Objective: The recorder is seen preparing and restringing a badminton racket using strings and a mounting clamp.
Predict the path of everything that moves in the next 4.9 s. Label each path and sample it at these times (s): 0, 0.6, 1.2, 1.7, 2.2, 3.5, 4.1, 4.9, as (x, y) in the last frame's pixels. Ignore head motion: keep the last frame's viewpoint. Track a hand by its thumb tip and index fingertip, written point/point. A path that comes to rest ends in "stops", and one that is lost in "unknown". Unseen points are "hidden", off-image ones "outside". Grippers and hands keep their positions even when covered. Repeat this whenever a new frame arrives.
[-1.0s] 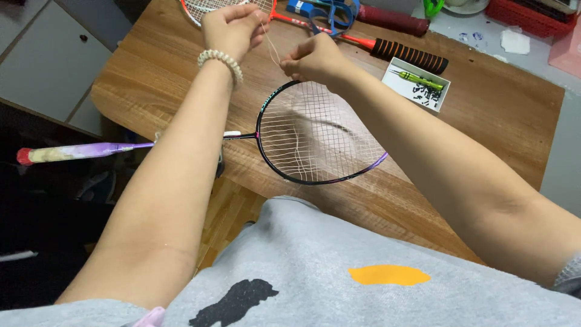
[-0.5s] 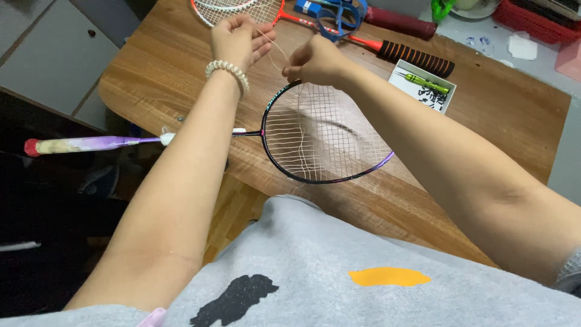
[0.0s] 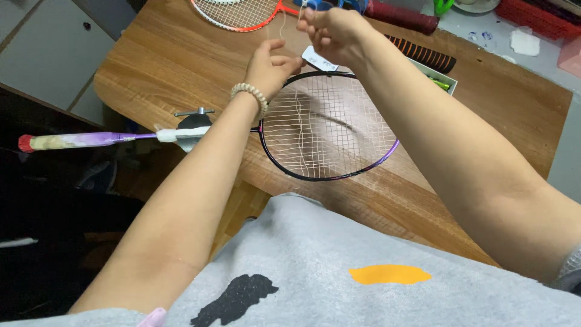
thin white racket string: (290, 38) (269, 49) (280, 62) (275, 48) (258, 47) (285, 48) (265, 55) (312, 46)
left hand: (296, 58)/(279, 41) (245, 15)/(241, 14) (295, 76)/(291, 70) (286, 58)/(287, 59) (213, 13)/(219, 15) (289, 61)/(288, 62) outside (305, 66)/(301, 61)
right hand: (307, 14)/(301, 18) (287, 74)/(287, 68) (297, 56)/(302, 58) (298, 42)/(294, 45) (290, 62)/(294, 65) (307, 43)/(302, 44) (293, 77)/(298, 78) (322, 18)/(324, 23)

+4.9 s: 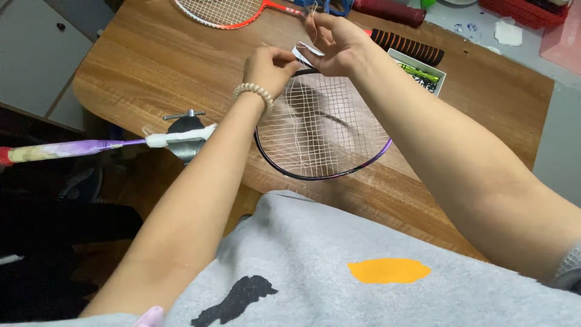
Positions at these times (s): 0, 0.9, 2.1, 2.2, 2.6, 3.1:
thin white racket string: (304, 44) (244, 49) (278, 62) (260, 61) (217, 59) (223, 51)
left hand: (297, 64)/(293, 59) outside (243, 58)/(253, 57) (219, 48)/(230, 46) (137, 38)/(150, 42) (174, 57)/(188, 62)
right hand: (313, 15)/(315, 20) (276, 71)/(285, 71) (304, 24)/(302, 32) (307, 26)/(307, 34) (288, 25)/(293, 21) (268, 48)/(270, 53)

